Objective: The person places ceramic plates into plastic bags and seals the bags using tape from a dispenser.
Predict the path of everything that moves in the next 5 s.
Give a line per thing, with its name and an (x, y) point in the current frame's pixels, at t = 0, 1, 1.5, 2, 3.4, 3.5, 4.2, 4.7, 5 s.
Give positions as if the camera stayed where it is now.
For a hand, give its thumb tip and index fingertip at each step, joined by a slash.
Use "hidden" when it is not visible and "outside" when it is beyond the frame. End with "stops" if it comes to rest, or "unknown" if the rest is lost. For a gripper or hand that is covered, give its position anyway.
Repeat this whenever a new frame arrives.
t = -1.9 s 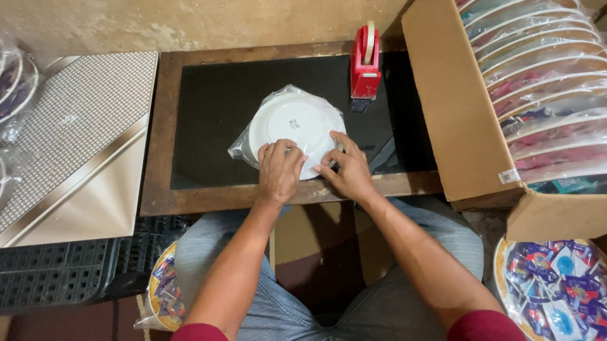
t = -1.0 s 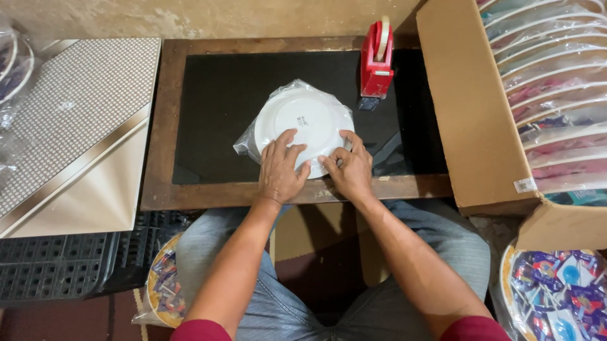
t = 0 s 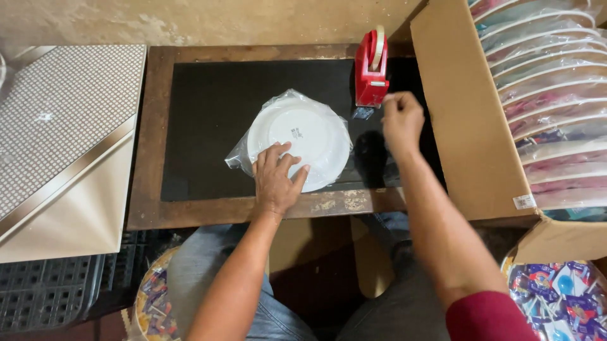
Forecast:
left hand: (309, 168)/(299, 164) (307, 165)/(298, 163) (308, 166)/(298, 163) (308, 168)/(297, 163) (312, 174)/(299, 165) (312, 174)/(299, 165) (304, 174)/(300, 165) (296, 169)/(311, 157) (267, 158)/(281, 142)
right hand: (388, 101)/(384, 103) (378, 80)/(380, 82) (382, 96)/(383, 101) (354, 128)/(350, 130) (327, 182)/(318, 164) (335, 178)/(326, 163) (328, 185)/(307, 162) (339, 166)/(320, 148) (347, 165)/(327, 142)

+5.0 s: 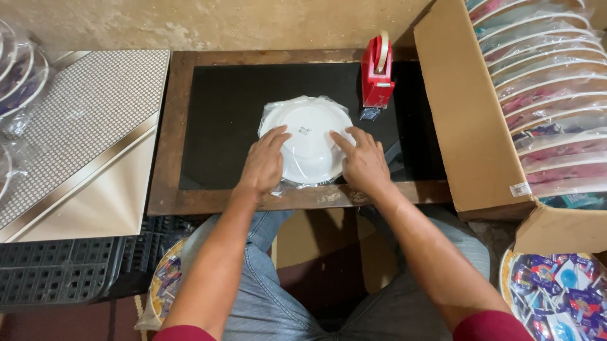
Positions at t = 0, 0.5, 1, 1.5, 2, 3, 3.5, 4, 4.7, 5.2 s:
left hand: (277, 151)/(290, 136) (276, 166)/(295, 152) (305, 178)/(300, 176) (315, 174)/(312, 167) (315, 171)/(313, 158) (315, 159)/(308, 159) stops
right hand: (352, 158)/(333, 136) (348, 160)/(337, 132) (339, 182)/(334, 165) (322, 171)/(326, 172) (319, 163)/(331, 171) (391, 81)/(390, 82) (383, 71)/(381, 80) (382, 87)/(380, 92) (381, 100)/(381, 105) (331, 159)/(325, 160)

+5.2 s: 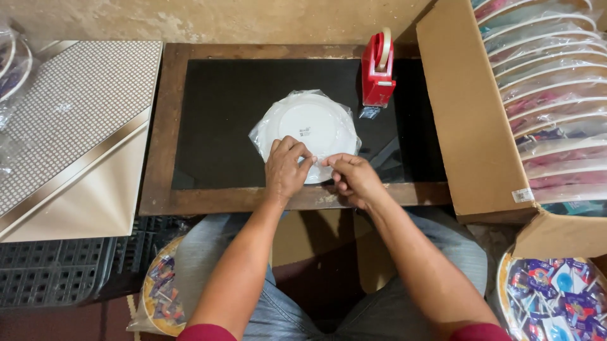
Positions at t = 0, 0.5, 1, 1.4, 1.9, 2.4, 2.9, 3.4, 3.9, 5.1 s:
orange-rimmed ceramic plate with purple sachets in clear plastic bag: (306, 137) (308, 137) (308, 137) (307, 138) (307, 137) (307, 138) (308, 136) (310, 135) (309, 137) (375, 206)
left hand: (316, 160)/(308, 161) (315, 164)/(308, 160) (317, 170)/(310, 161) (316, 168)/(307, 161) (314, 158)/(305, 162) (314, 149)/(305, 158) (309, 147)/(306, 154) (259, 136)/(253, 128) (264, 134)/(253, 134) (296, 169)/(297, 177)
right hand: (332, 160)/(326, 161) (329, 167)/(324, 161) (336, 170)/(326, 156) (342, 168)/(331, 148) (343, 172)/(330, 150) (342, 173)/(321, 158) (342, 171)/(317, 152) (365, 151)/(370, 133) (362, 131)/(359, 134) (434, 211)/(435, 197)

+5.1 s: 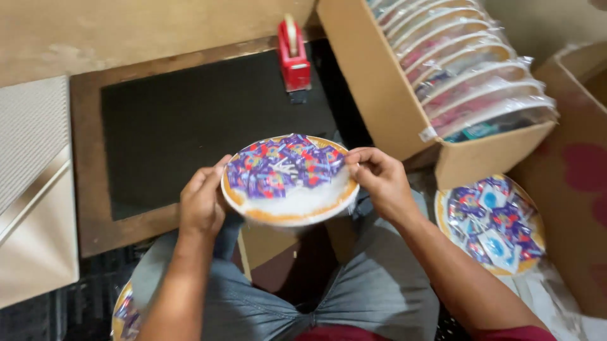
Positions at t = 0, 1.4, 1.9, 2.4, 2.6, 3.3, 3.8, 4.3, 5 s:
orange-rimmed ceramic plate with purple sachets in clear plastic bag: (289, 180) (514, 226) (449, 185) stops
orange-rimmed ceramic plate with purple sachets in clear plastic bag: (126, 314) (126, 314) (126, 314) (126, 314) (116, 334) (122, 329) outside (83, 218) (154, 140)
left hand: (218, 168)/(222, 175) (446, 215)/(439, 188) (321, 181)/(318, 169) (65, 297)/(65, 291) outside outside outside (12, 270)/outside (120, 154)/(94, 148)
right hand: (351, 170)/(350, 158) (547, 240)/(559, 226) (377, 182)/(370, 174) (137, 236)/(132, 229) (66, 308)/(78, 300) (116, 302)/(131, 286) (65, 324)/(57, 317) (132, 175)/(123, 165) (172, 204)/(143, 160)

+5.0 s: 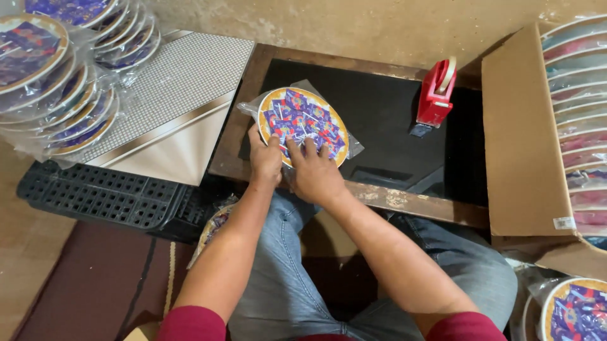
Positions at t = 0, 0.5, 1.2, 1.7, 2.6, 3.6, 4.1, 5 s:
orange-rimmed ceramic plate with purple sachets in clear plastic bag: (303, 128) (325, 102) (374, 146) (371, 146) (385, 140) (384, 138) (377, 136) (383, 127)
left hand: (280, 129)/(265, 117) (319, 110)/(303, 89) (351, 167)/(343, 158) (344, 151)/(336, 141) (347, 121)/(342, 115) (345, 179)/(344, 180) (374, 188)/(373, 185) (373, 183)/(378, 172)
right hand: (293, 184)/(293, 140) (328, 145)/(332, 118) (390, 176)/(398, 168) (382, 184)/(374, 190) (409, 172)/(425, 159) (454, 188)/(435, 184) (422, 184)/(428, 172) (423, 191)/(433, 181)

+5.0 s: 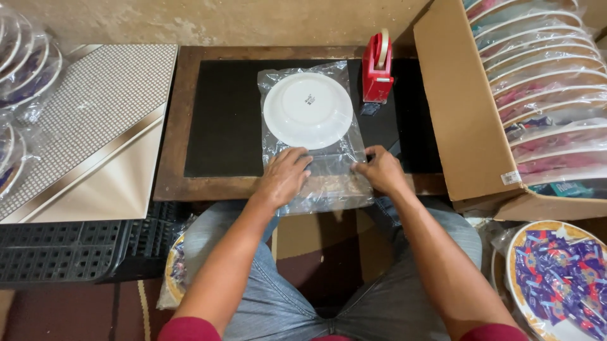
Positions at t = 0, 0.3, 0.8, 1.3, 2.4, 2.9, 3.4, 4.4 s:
left hand: (306, 173)/(310, 160) (309, 181)/(310, 163) (311, 194)/(314, 174) (256, 172)/(269, 156) (297, 170)/(309, 152) (296, 183)/(305, 169) (305, 187)/(301, 183) (303, 179)/(304, 173)
right hand: (356, 169)/(365, 157) (355, 175)/(362, 168) (348, 150)/(340, 156) (318, 176)/(319, 173) (327, 188)/(325, 184) (338, 189)/(330, 176) (328, 199)/(327, 178) (331, 181)/(330, 166)

